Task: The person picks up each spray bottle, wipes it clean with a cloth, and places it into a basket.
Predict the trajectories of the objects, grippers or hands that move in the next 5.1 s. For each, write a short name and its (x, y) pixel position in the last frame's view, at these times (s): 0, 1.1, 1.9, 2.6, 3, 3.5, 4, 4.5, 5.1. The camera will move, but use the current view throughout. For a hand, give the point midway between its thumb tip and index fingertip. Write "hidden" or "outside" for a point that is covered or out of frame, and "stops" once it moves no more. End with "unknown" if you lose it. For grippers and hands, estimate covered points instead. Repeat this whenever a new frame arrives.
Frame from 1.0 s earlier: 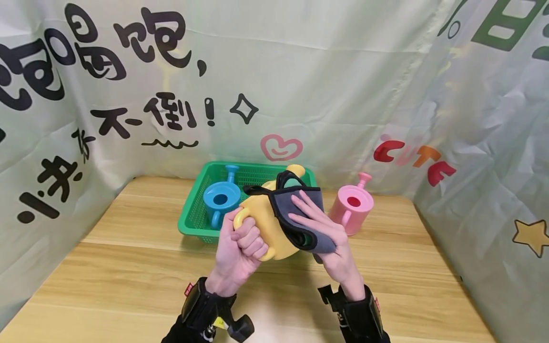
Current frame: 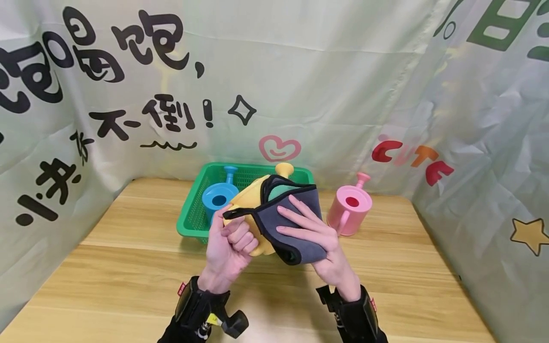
yellow watering can: (254, 210) (253, 204) (261, 221) (268, 231) (253, 221) (251, 204) (263, 222) (268, 231) (268, 226)
left hand: (231, 222) (243, 227) (237, 224) (250, 229) (249, 229) (234, 223) (238, 225) (248, 229) (242, 226)
right hand: (293, 237) (290, 235) (300, 233) (302, 231) (294, 235) (292, 237) (299, 227) (298, 230) (299, 225)

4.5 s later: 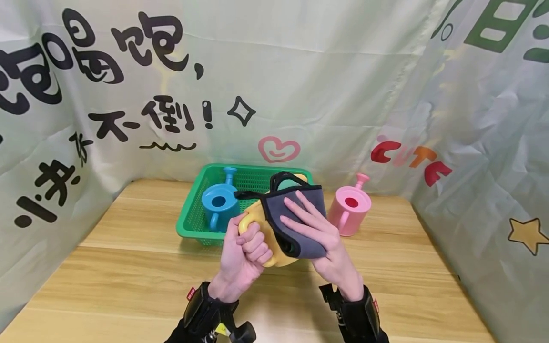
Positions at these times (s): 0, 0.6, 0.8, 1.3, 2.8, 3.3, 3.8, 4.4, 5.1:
yellow watering can: (268, 232) (267, 227) (262, 225) (259, 220) (255, 214) (270, 227) (251, 220) (270, 229) (262, 219)
left hand: (247, 230) (242, 227) (239, 226) (235, 224) (227, 222) (248, 231) (249, 231) (250, 232) (234, 227)

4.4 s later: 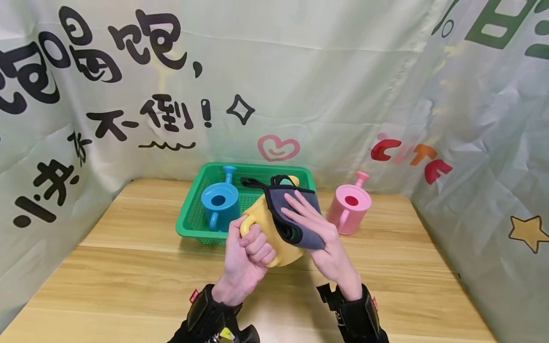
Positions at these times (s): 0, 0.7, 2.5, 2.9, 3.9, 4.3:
yellow watering can: (269, 229) (261, 219) (271, 214) (272, 210) (264, 208) (275, 215)
gray and green cloth: (294, 212) (294, 214) (315, 215) (320, 213) (331, 210) (346, 207)
left hand: (250, 232) (233, 226) (258, 238) (278, 255) (270, 248) (278, 257)
right hand: (298, 223) (297, 224) (316, 212) (326, 205) (344, 202) (355, 202)

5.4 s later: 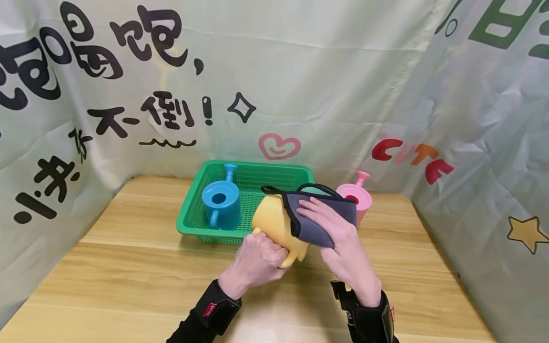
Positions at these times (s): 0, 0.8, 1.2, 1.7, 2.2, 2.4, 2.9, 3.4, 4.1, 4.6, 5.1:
yellow watering can: (278, 224) (283, 234) (277, 233) (283, 234) (275, 231) (280, 232) (283, 234) (284, 235) (282, 228) (272, 228) (270, 228)
gray and green cloth: (319, 214) (314, 216) (312, 221) (315, 215) (310, 221) (312, 218) (313, 216) (314, 217) (314, 215) (305, 222) (305, 223)
right hand: (316, 222) (308, 222) (306, 229) (309, 222) (302, 232) (307, 228) (307, 221) (308, 223) (308, 224) (302, 234) (304, 237)

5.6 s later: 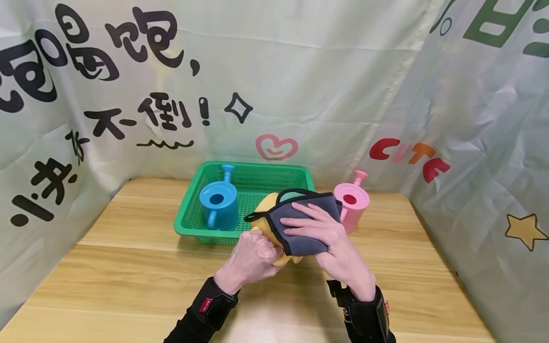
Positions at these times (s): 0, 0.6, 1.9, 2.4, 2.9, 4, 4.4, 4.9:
yellow watering can: (269, 227) (268, 227) (268, 227) (267, 227) (270, 230) (277, 233) (284, 227) (273, 205)
gray and green cloth: (303, 222) (301, 223) (304, 222) (304, 223) (304, 222) (306, 220) (319, 216) (373, 205)
left hand: (281, 259) (283, 259) (287, 261) (289, 261) (288, 263) (285, 261) (278, 257) (257, 232)
right hand: (302, 234) (300, 234) (301, 236) (301, 234) (303, 233) (305, 229) (325, 216) (406, 202)

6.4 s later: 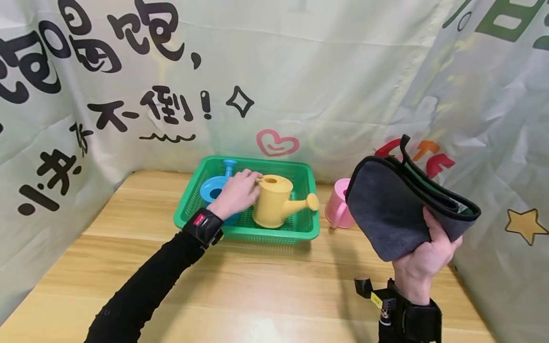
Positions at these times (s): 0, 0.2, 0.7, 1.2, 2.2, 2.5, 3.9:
yellow watering can: (274, 201) (276, 197) (269, 193) (261, 191) (256, 191) stops
gray and green cloth: (406, 202) (402, 202) (394, 203) (394, 203) (407, 207) (414, 207) (428, 207)
left hand: (269, 188) (280, 198) (274, 203) (263, 204) (254, 200) (287, 216) (351, 215)
right hand: (441, 202) (435, 201) (425, 200) (426, 201) (440, 203) (447, 206) (462, 208)

